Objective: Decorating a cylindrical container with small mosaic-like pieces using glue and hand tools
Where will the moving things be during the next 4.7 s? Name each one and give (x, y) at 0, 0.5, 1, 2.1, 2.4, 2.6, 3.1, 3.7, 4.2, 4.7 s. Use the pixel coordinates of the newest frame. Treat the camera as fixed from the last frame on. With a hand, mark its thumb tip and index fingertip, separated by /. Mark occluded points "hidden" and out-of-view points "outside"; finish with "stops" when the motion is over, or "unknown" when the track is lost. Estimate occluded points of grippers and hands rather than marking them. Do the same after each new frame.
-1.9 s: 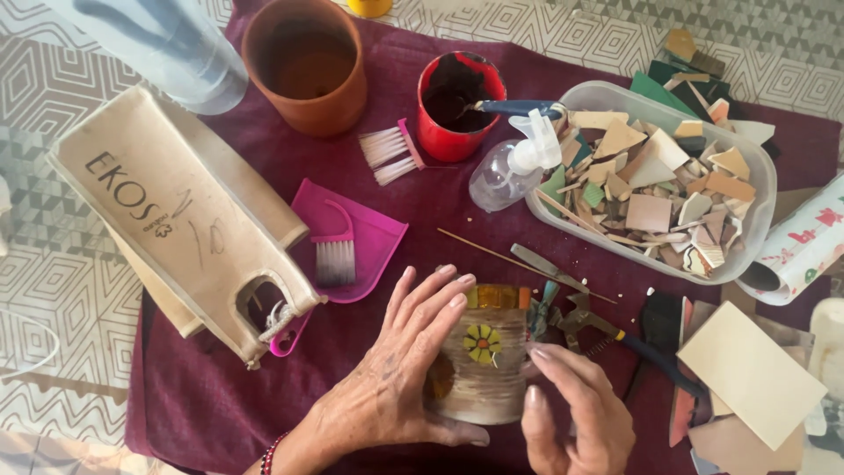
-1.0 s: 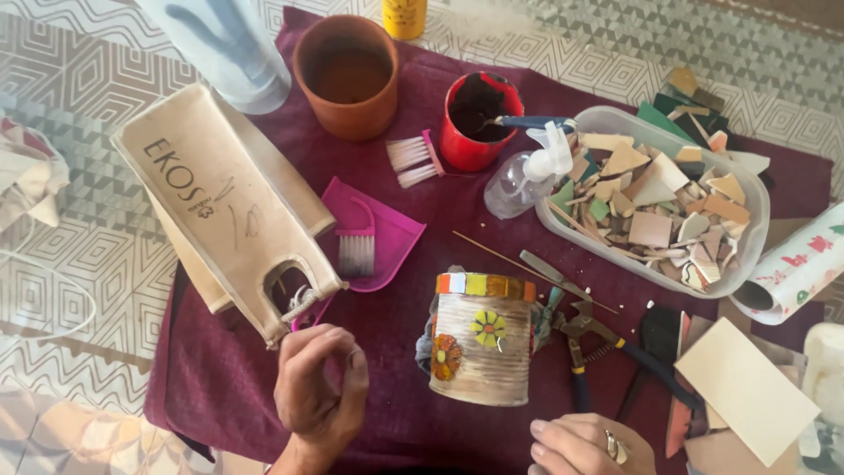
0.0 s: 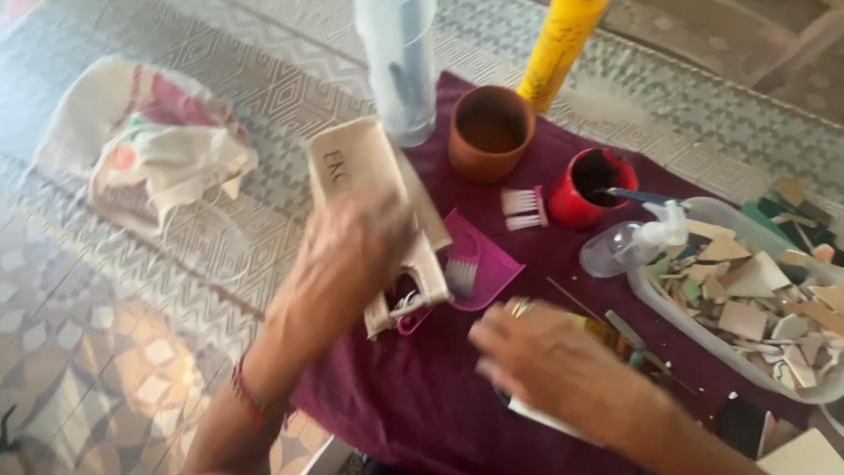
beige EKOS canvas bag: (376, 211) (373, 218) (372, 205) (382, 190) (381, 217) stops
plastic glue syringe: hidden hidden hidden hidden (518, 263) (587, 306) (626, 362) (639, 381) (687, 361) (724, 373)
syringe needle with green hub: hidden hidden hidden hidden hidden (501, 263) (535, 333) (542, 321) (550, 311) (530, 251)
left hand: (400, 224)/(398, 230) (373, 287)/(385, 288) (376, 195)/(375, 198) (406, 190)/(406, 187) (370, 207)/(368, 208) (416, 267)/(412, 257) (534, 326)/(531, 331) (566, 342)/(551, 349) (528, 300)/(526, 305) (515, 250)/(523, 239)
right hand: (483, 369)/(486, 352) (488, 361)/(487, 339) (435, 274)/(407, 252) (433, 230)/(430, 237) (581, 292)/(564, 274) (655, 349)/(650, 328) (683, 388)/(676, 368) (635, 395)/(649, 360) (694, 385)/(707, 343) (716, 396)/(744, 378)

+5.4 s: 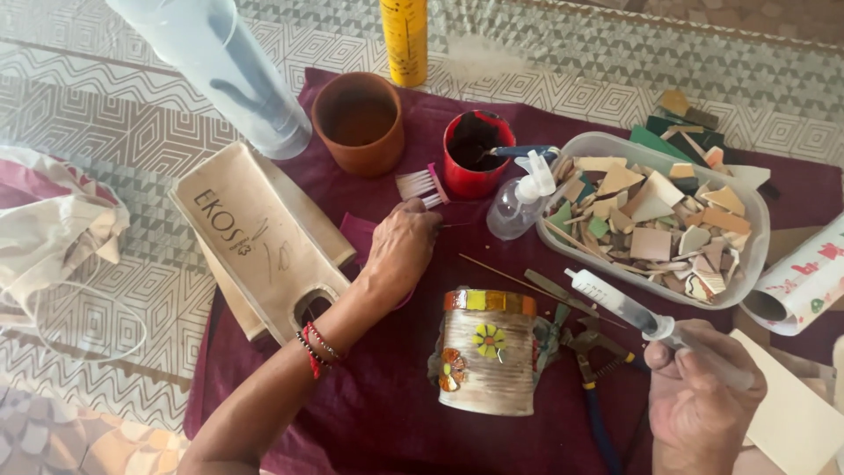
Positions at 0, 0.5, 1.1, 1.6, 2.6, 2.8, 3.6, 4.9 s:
plastic glue syringe: (653, 325) (693, 352) (682, 342) (602, 397) (576, 378) stops
small green mosaic piece: hidden hidden hidden (461, 317) (465, 321) (465, 321) (467, 321) (520, 346)
left hand: (431, 232)/(433, 238) (486, 343)/(495, 340) (507, 359)/(506, 361) (454, 318)/(469, 310) (456, 322)/(467, 310) (456, 323)/(467, 310) (456, 323)/(468, 311) (503, 352)/(515, 338)
right hand: (682, 355)/(685, 330) (763, 358)/(725, 345) (732, 357)/(702, 336) (710, 464)/(629, 447) (675, 398)/(618, 388) (673, 408)/(619, 389) (665, 409)/(620, 394) (527, 368)/(527, 353)

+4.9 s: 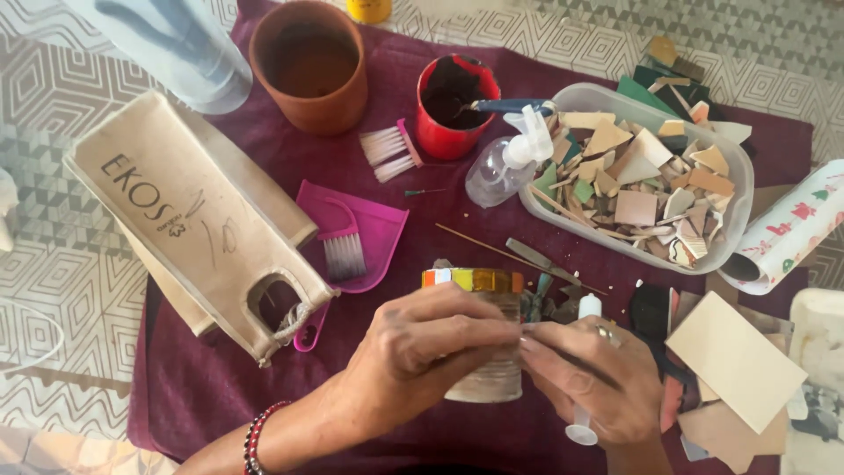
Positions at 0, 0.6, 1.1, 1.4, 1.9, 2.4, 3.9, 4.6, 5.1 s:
plastic glue syringe: (584, 369) (586, 374) (556, 367) (554, 367) (555, 364) (558, 375) (551, 385) (556, 366) (570, 368)
small green mosaic piece: (520, 339) (525, 347) (493, 338) (492, 336) (493, 337) hidden (491, 339) stops
left hand: (504, 351)/(518, 334) (516, 362)/(521, 350) (475, 434)/(478, 265) (471, 421)/(477, 261) (473, 424)/(479, 264) (472, 421)/(484, 271) (473, 421)/(477, 268) (475, 420)/(482, 278) (472, 419)/(495, 308)
right hand: (523, 358)/(524, 344) (531, 354)/(537, 345) (504, 348)/(503, 340) (502, 345)/(502, 339) (513, 358)/(496, 340) (523, 372)/(499, 352) (516, 384)/(495, 348) (516, 359)/(490, 344) (514, 358)/(524, 315)

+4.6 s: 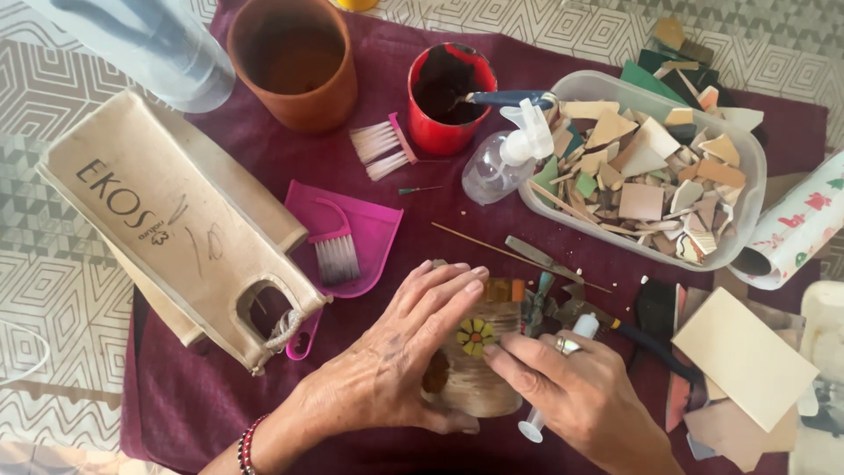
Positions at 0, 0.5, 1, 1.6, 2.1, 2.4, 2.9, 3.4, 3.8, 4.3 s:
plastic glue syringe: (559, 376) (574, 378) (765, 394) (810, 359) (756, 295) (748, 290) (661, 289) (645, 296) (634, 296) (564, 309)
left hand: (475, 431)/(480, 287) (472, 430)/(494, 317) (470, 434)/(494, 352) (473, 420)/(497, 351) (475, 425)/(497, 351) (473, 425)/(496, 350) (474, 427)/(494, 349) (476, 426)/(498, 348) (476, 426)/(489, 349) (480, 427)/(485, 353)
right hand: (516, 370)/(490, 353) (515, 366)/(525, 323) (758, 419)/(782, 387) outside (763, 327)/(739, 283) (722, 318)/(694, 282) (649, 319)/(624, 279) (642, 318)/(606, 284) (633, 324)/(594, 285) (575, 332)/(544, 324)

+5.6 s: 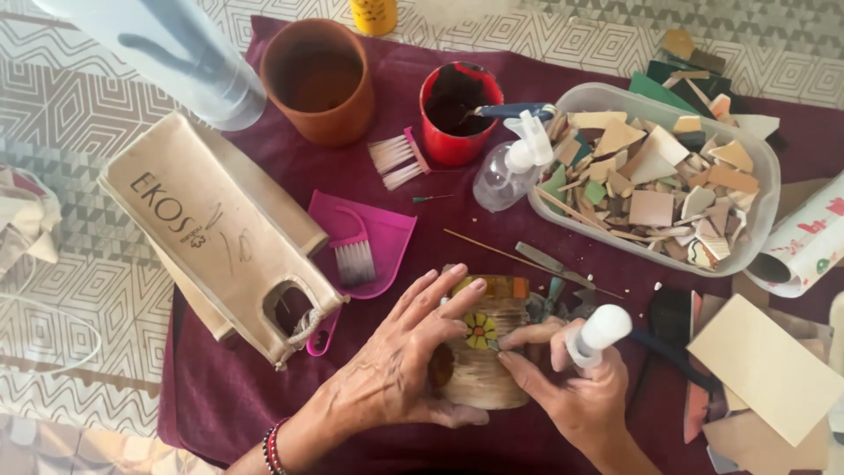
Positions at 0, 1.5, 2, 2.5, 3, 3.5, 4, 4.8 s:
plastic glue syringe: (588, 340) (594, 321) (605, 370) (608, 369) (602, 389) (612, 383) (621, 362) (613, 361)
left hand: (486, 421)/(464, 335) (484, 415)/(469, 358) (493, 418)/(495, 346) (489, 424)/(495, 347) (489, 427)/(479, 324) (488, 431)/(480, 323) (492, 427)/(503, 350) (492, 439)/(497, 350)
right hand: (506, 356)/(561, 373) (528, 355)/(566, 367) (530, 363)/(562, 377) (530, 360)/(565, 378) (527, 361)/(563, 385) (530, 358)/(566, 382) (545, 356)/(575, 379) (542, 358)/(573, 379)

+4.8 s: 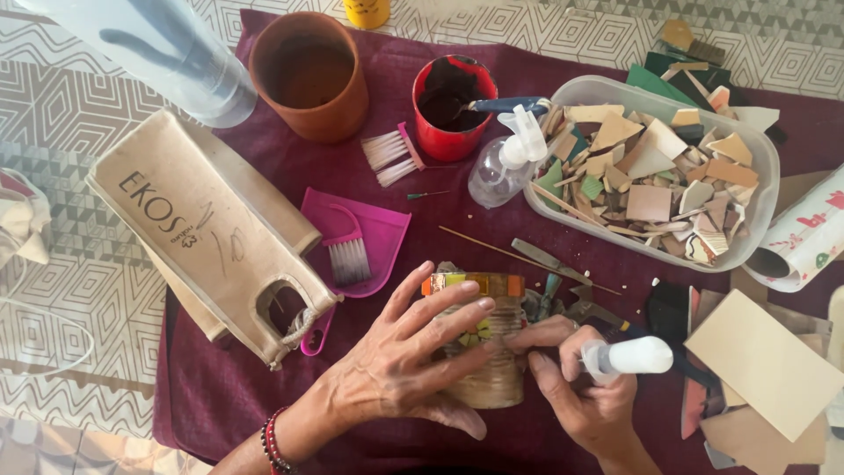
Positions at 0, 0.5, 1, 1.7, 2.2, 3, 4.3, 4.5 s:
plastic glue syringe: (608, 359) (620, 317) (712, 351) (602, 348) (586, 336) (578, 339) (572, 387) (579, 374)
small green mosaic piece: hidden hidden hidden (433, 268) (434, 268) (436, 268) (494, 349) (508, 345)
left hand: (486, 439)/(491, 349) (483, 345)/(495, 349) (484, 342)/(492, 337) (407, 268)/(417, 261) (419, 278)/(427, 269) (424, 280)/(431, 271) (486, 371)/(474, 330) (474, 447)/(470, 285)
right hand: (536, 357)/(568, 377) (625, 352)/(593, 304) (837, 384)/(800, 339) (722, 350)/(617, 370) (658, 319)/(595, 331) (649, 327)/(590, 332) (507, 380)/(500, 361) (523, 356)/(515, 340)

